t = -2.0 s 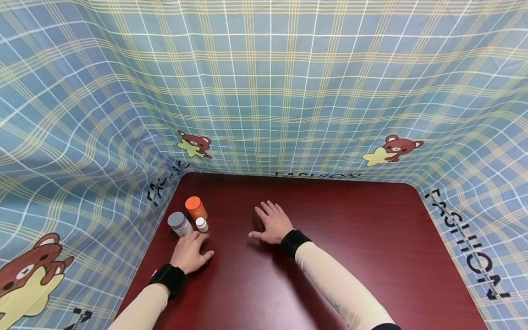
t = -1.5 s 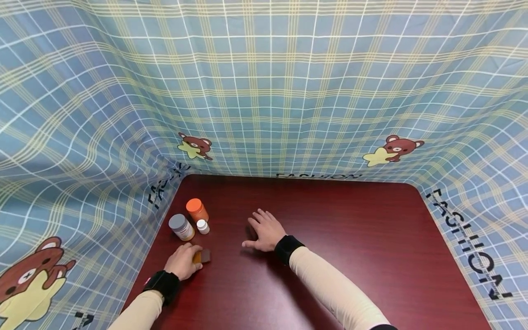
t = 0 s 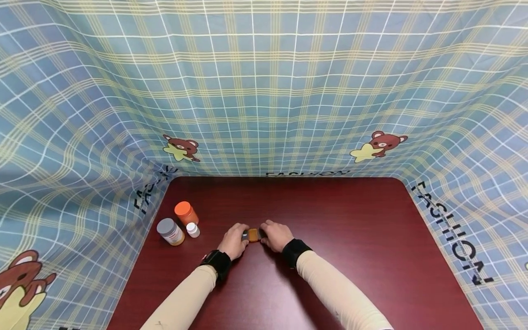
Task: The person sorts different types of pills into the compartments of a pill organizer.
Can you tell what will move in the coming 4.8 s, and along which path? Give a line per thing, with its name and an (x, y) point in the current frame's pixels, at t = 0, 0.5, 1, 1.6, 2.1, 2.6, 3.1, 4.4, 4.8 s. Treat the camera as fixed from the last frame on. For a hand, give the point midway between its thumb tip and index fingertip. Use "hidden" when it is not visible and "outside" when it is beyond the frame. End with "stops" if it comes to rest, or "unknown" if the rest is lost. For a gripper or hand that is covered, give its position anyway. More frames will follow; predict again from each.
three-compartment pill organizer: (253, 236) (276, 231) (282, 231) stops
left hand: (248, 236) (270, 232) (279, 235) (284, 242) stops
right hand: (262, 236) (284, 232) (289, 232) (288, 232) (288, 232) (288, 230) (288, 230) (291, 215) (291, 215)

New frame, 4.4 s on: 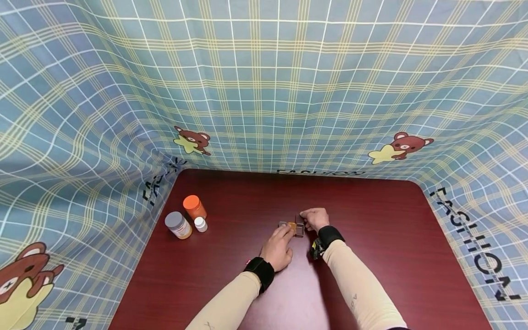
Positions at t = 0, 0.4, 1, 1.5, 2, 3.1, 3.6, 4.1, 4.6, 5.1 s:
small white pill bottle: (201, 225) (201, 225) (201, 225) (201, 225) (201, 225) (205, 226) (247, 219) (279, 218) (287, 221) (291, 223)
small white bottle cap: (199, 221) (199, 221) (199, 221) (199, 221) (199, 221) (204, 222) (247, 214) (277, 212) (284, 215) (289, 218)
left hand: (291, 241) (291, 241) (293, 241) (292, 241) (231, 223) (206, 226) (251, 218) (282, 218) (291, 223) (294, 224)
right hand: (302, 215) (301, 215) (304, 213) (303, 214) (313, 219) (325, 225) (317, 224) (297, 222) (291, 225) (292, 225)

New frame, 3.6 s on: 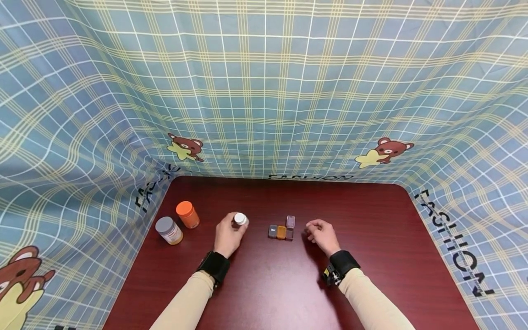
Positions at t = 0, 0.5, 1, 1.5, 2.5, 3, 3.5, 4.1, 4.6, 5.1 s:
small white pill bottle: (239, 223) (270, 221) (279, 224) (282, 225) stops
small white bottle cap: (239, 218) (269, 215) (276, 217) (280, 220) stops
left hand: (244, 221) (273, 221) (282, 225) (284, 226) (281, 220) (281, 216) stops
right hand: (308, 226) (288, 224) (281, 227) stops

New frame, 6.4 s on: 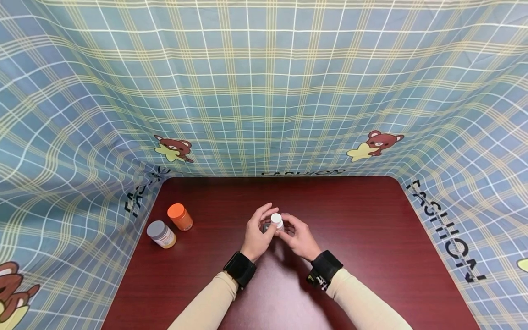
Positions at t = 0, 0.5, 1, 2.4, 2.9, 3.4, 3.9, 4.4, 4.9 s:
small white bottle cap: (276, 218) (276, 219) (275, 219) (218, 222) (214, 229) stops
left hand: (275, 215) (278, 217) (275, 216) (218, 218) (213, 227) (213, 229) (215, 227) (237, 215) (266, 229)

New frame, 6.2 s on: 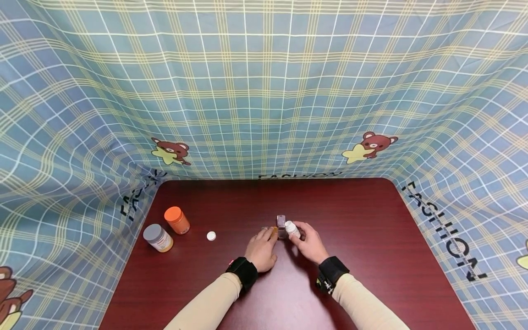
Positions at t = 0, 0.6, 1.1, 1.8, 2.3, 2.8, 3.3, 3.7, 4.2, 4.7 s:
right hand: (291, 231) (293, 233) (292, 231) (293, 228) (286, 231) (286, 229) (284, 227) stops

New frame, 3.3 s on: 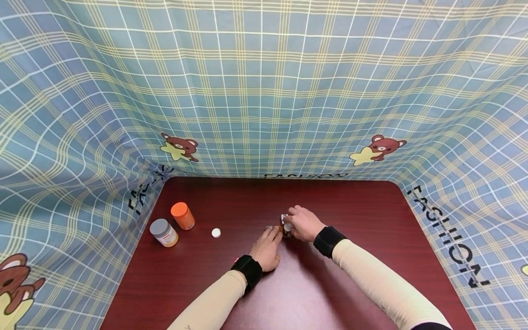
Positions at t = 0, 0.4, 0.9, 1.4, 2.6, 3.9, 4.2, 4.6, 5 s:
small white pill bottle: (289, 225) (288, 226) (288, 227) (290, 223) (292, 215) (291, 213) (290, 214) stops
small white bottle cap: (216, 233) (216, 233) (216, 233) (216, 233) (216, 233) hidden hidden (227, 232) (246, 217)
left hand: (279, 245) (279, 245) (279, 245) (279, 245) (281, 244) (223, 234) (221, 236) (227, 234) (248, 218)
right hand: (290, 227) (288, 227) (287, 228) (288, 224) (293, 215) (290, 216) (290, 217) stops

